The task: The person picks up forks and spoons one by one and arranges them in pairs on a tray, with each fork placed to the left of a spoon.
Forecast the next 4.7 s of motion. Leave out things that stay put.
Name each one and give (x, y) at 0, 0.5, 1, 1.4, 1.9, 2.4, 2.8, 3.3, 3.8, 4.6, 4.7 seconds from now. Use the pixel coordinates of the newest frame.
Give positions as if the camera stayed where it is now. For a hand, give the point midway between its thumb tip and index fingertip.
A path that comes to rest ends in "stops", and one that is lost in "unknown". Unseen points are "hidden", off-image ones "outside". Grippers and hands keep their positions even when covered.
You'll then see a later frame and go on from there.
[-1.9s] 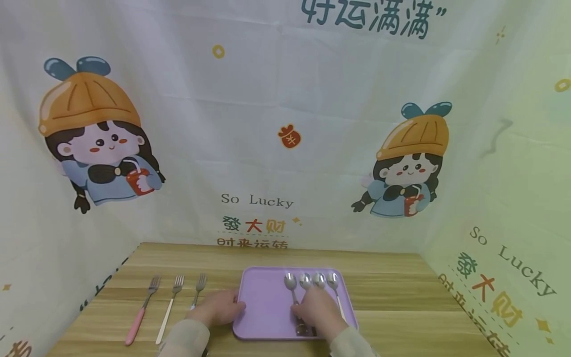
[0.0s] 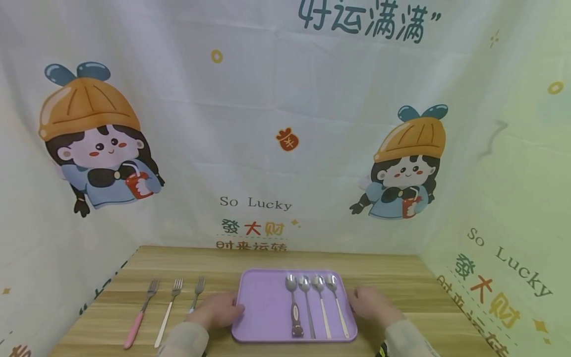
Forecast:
left hand: (240, 297) (240, 297) (241, 297) (241, 296) (239, 299) (232, 294) (202, 283) (192, 299) (191, 305) (196, 303) (197, 302)

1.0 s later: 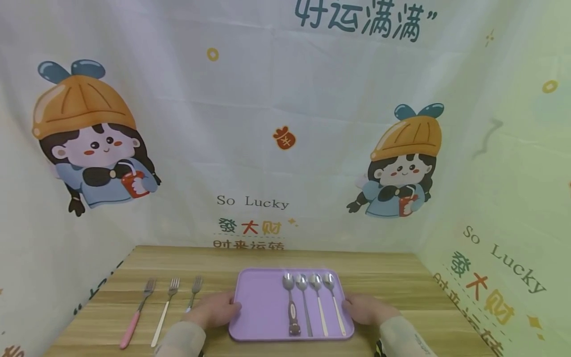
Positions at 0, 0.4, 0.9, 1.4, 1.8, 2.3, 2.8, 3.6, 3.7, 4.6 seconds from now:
fork with light blue handle: (192, 298) (192, 298) (192, 298) (192, 298) (192, 298) (192, 298) (192, 307) (194, 307) (193, 307) (227, 290)
left hand: (238, 296) (238, 295) (236, 298) (230, 293) (199, 283) (189, 299) (188, 304) (193, 302) (194, 302) (224, 289)

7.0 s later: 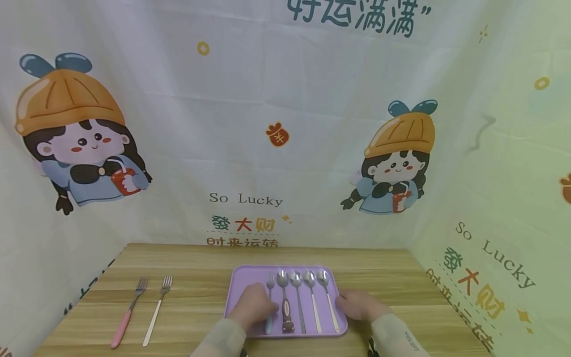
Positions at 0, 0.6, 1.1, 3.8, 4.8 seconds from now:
left hand: (266, 296) (257, 285) (233, 279) unknown

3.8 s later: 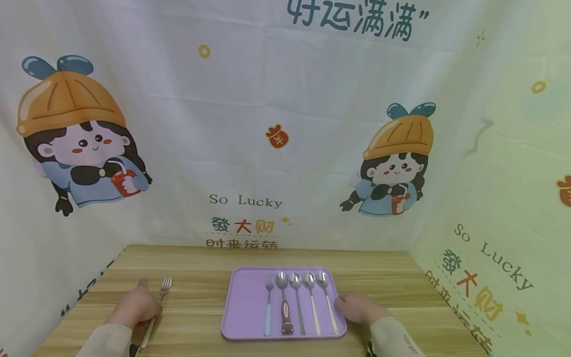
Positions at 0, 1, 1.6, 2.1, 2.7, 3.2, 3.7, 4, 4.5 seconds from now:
fork with white handle: hidden (156, 310) (164, 303) (171, 296) (200, 291) (224, 293) (243, 298) (249, 303) (253, 304)

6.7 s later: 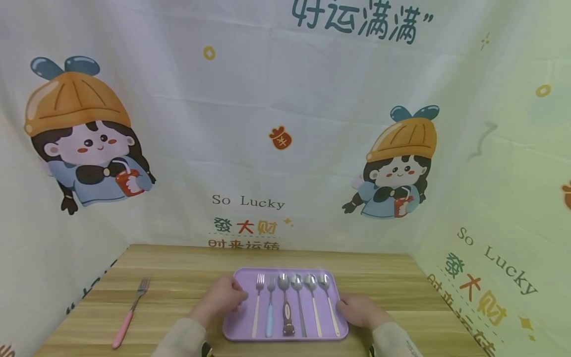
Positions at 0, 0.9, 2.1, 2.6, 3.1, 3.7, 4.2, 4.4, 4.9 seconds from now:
fork with pink handle: (130, 312) (130, 312) hidden (132, 314) (132, 312) (131, 313) (136, 311) (143, 306) (175, 297)
left hand: (241, 287) (190, 283) unknown

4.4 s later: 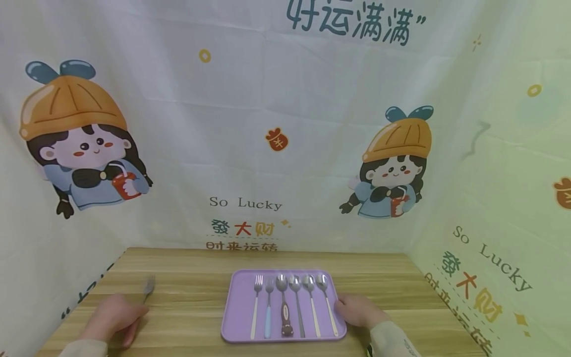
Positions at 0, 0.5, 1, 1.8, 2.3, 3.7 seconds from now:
fork with pink handle: (140, 308) (172, 299) (206, 295) (235, 304) (238, 307) hidden
left hand: (146, 310) (174, 301) (204, 297) (233, 299) (237, 300) unknown

